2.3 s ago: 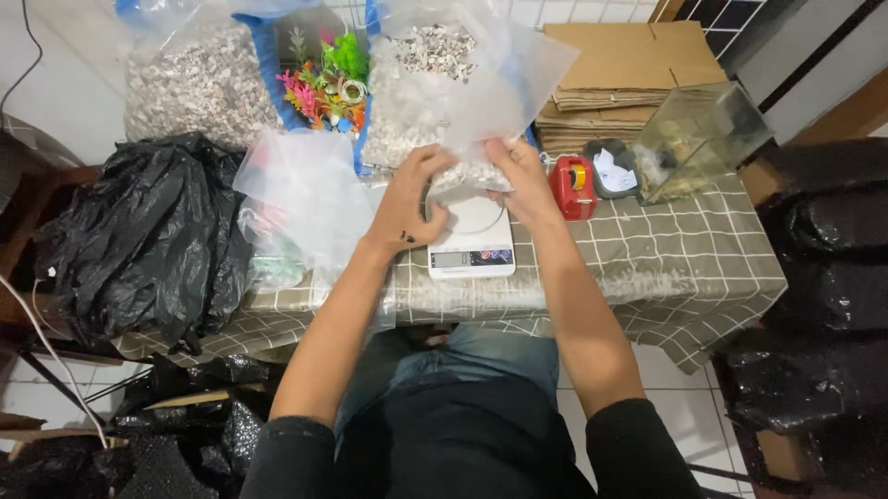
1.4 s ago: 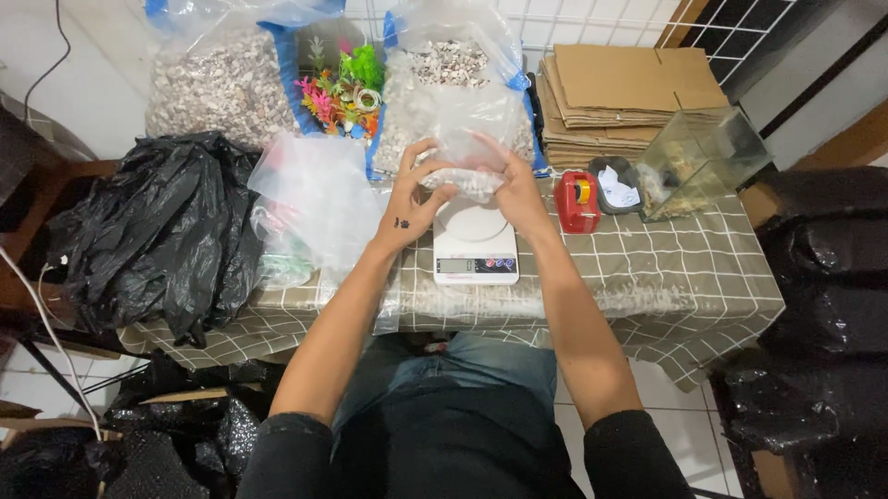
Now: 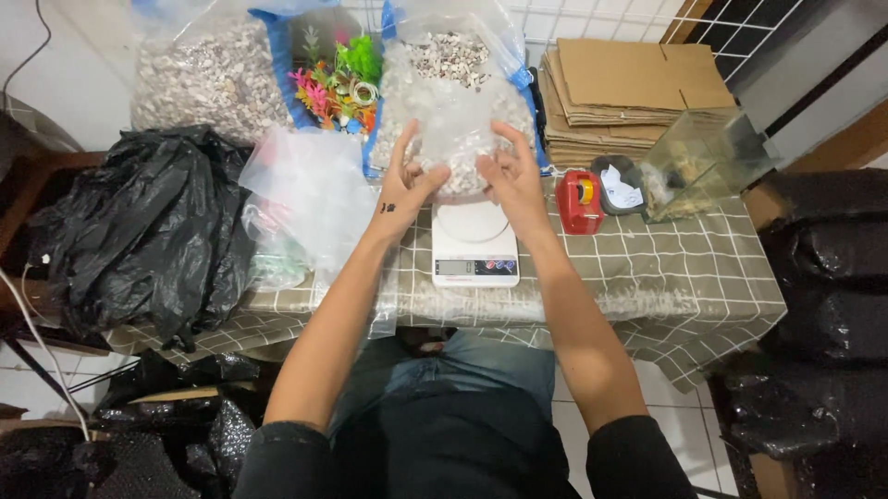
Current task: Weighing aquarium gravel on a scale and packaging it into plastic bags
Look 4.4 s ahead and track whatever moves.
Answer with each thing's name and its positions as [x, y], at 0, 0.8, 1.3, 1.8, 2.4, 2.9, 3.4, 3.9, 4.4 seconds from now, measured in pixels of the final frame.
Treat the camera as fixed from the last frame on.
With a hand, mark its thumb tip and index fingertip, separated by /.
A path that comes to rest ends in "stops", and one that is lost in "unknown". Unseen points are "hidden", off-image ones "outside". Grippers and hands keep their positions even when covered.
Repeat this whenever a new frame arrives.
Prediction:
small clear bag of gravel: [458, 166] [465, 166] [464, 176] [477, 181] [469, 197] [466, 200] [474, 202] stops
left hand: [446, 168]/[412, 127] [447, 168]/[440, 157] [450, 174]/[426, 154] [461, 201]/[455, 164] [454, 186]/[427, 206] [456, 187]/[450, 191] [310, 96]/[346, 108] [188, 201]/[120, 171] [249, 231]/[224, 206]
right hand: [481, 157]/[494, 127] [471, 168]/[479, 147] [484, 157]/[486, 146] [493, 165]/[496, 153] [476, 169]/[484, 178] [471, 168]/[476, 174] [362, 255]/[365, 237] [249, 209]/[226, 184] [204, 208]/[181, 187]

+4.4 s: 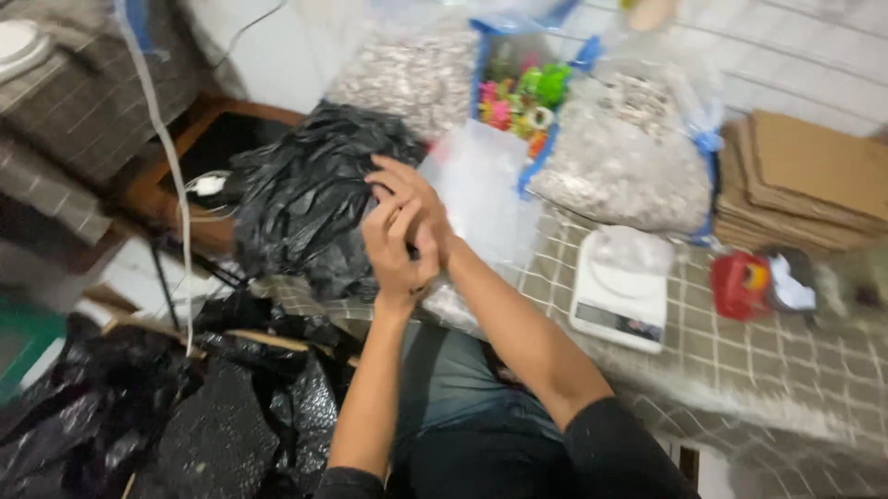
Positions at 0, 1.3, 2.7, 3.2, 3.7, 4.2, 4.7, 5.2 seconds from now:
black plastic carrier bag: hidden [661, 223] [609, 211] [638, 219] [632, 209] [627, 203] [648, 197] [629, 195]
left hand: [428, 227]/[417, 199] [620, 199]/[633, 194] [573, 162]/[570, 149] [611, 185]/[626, 176] [594, 181]/[606, 189] [576, 177]/[593, 176] [616, 199]/[620, 172] [571, 187]/[582, 159]
right hand: [376, 190]/[367, 167] [718, 195]/[744, 177] [673, 203]/[697, 168] [721, 200]/[694, 198] [683, 203]/[693, 196] [657, 214]/[657, 197] [667, 201]/[691, 180] [706, 215]/[695, 188]

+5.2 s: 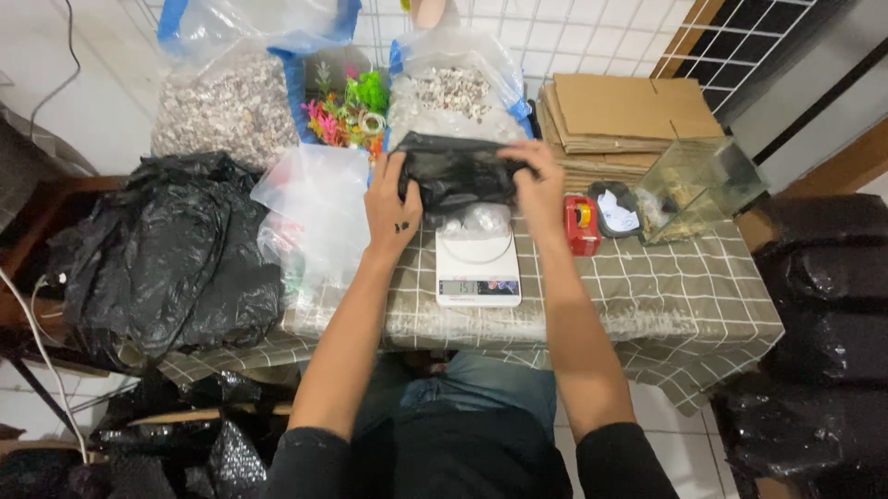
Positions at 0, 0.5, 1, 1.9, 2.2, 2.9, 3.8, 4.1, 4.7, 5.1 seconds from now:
small clear bag of gravel: [476, 220] [462, 216] [501, 208] [458, 187] [458, 203] [458, 204] hidden hidden hidden hidden
black plastic carrier bag: [455, 173] [389, 129] [439, 163] [464, 231] [460, 235] [483, 178] [513, 178] [494, 173] [567, 149] [476, 164]
left hand: [408, 179]/[408, 151] [372, 159]/[329, 147] [389, 162]/[373, 137] [430, 207]/[446, 179] [437, 193]/[457, 179] [452, 208]/[457, 194] [473, 213]/[459, 207] [428, 172]/[414, 170] [470, 215]/[458, 192] [449, 209]/[454, 204]
right hand: [519, 173]/[500, 153] [458, 233]/[462, 194] [490, 213]/[500, 184] [456, 190]/[461, 168] [462, 208]/[461, 190] [578, 147]/[590, 122] [551, 159]/[547, 149] [538, 166]/[529, 171] [605, 169]/[606, 161] [526, 169]/[543, 151]

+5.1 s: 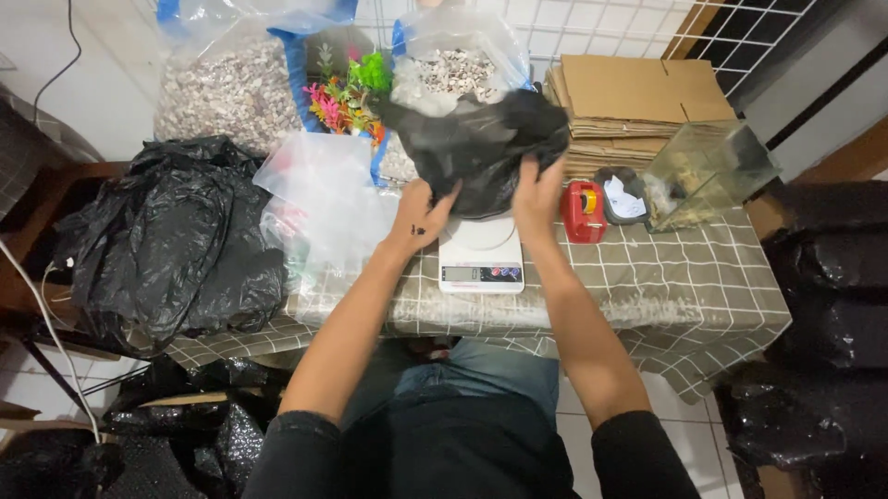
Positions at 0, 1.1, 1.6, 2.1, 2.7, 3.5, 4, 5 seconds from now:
black plastic carrier bag: [479, 152] [468, 144] [434, 122] [439, 154] [470, 127] [454, 132] [473, 145] [426, 117]
left hand: [451, 198]/[457, 193] [419, 148]/[424, 145] [404, 135]/[407, 137] [379, 151]/[381, 142] [445, 165]/[440, 159] [403, 154]/[413, 159] [428, 163]/[428, 177] [417, 149]/[397, 164]
right hand: [529, 158]/[547, 139] [515, 160]/[513, 133] [489, 120]/[482, 125] [483, 174]/[471, 163] [488, 146]/[508, 128] [491, 153]/[493, 134] [494, 159]/[502, 132] [465, 164]/[469, 158]

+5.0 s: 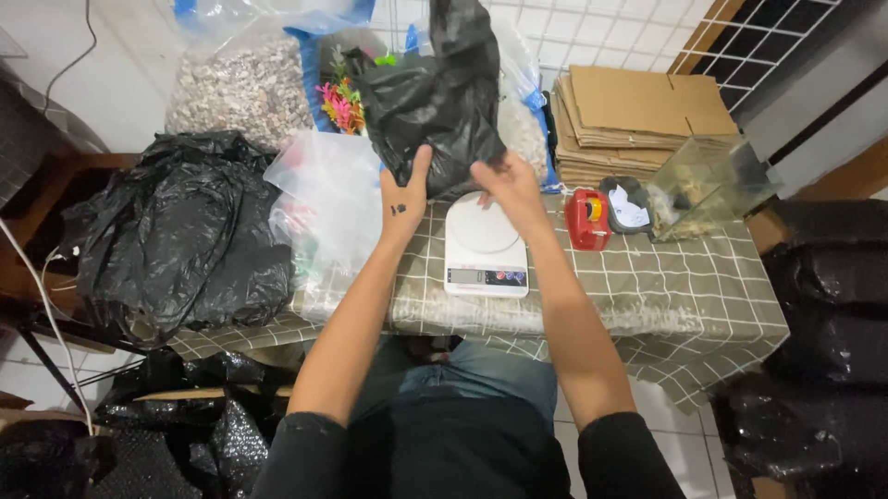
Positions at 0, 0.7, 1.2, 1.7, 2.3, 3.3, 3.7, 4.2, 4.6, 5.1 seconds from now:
black plastic carrier bag: [437, 118] [431, 127] [441, 131] [439, 146] [438, 161] [472, 137] [461, 130] [488, 123] [498, 121] [474, 125]
left hand: [427, 149]/[406, 164] [419, 155]/[405, 159] [452, 167]/[436, 193] [415, 144]/[424, 142] [367, 138]/[378, 128] [449, 163]/[459, 155] [447, 160]/[460, 152] [436, 154]/[415, 139] [479, 173]/[465, 141] [452, 162]/[452, 158]
right hand: [473, 166]/[477, 159] [522, 146]/[550, 117] [461, 167]/[455, 171] [466, 173]/[459, 176] [476, 160]/[479, 188] [496, 149]/[491, 131] [503, 152]/[485, 157] [505, 146]/[517, 159] [507, 152]/[501, 134] [504, 148]/[525, 120]

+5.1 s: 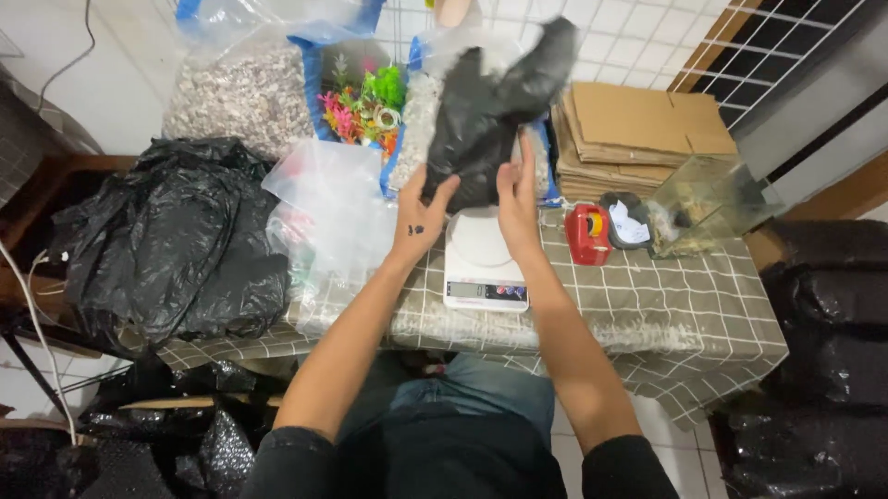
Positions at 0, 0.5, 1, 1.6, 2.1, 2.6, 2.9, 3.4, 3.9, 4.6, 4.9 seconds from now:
black plastic carrier bag: [476, 139] [471, 147] [476, 153] [449, 158] [449, 158] [451, 161] [444, 162] [432, 169] [443, 178] [442, 192] [442, 191]
left hand: [453, 175]/[453, 171] [464, 187]/[451, 171] [462, 187]/[460, 173] [444, 178]/[453, 185] [445, 186]/[446, 157] [461, 192]/[444, 152] [464, 189]/[455, 168] [449, 168]/[423, 159] [466, 188]/[447, 157] [453, 182]/[433, 157] [446, 174]/[435, 166]
right hand: [506, 163]/[527, 135] [477, 171]/[461, 185] [484, 181]/[466, 178] [460, 186]/[465, 162] [458, 188]/[462, 184] [472, 178]/[473, 176] [470, 189]/[468, 185] [460, 189]/[473, 165] [472, 189]/[474, 168] [464, 207]/[465, 180] [463, 220]/[461, 193]

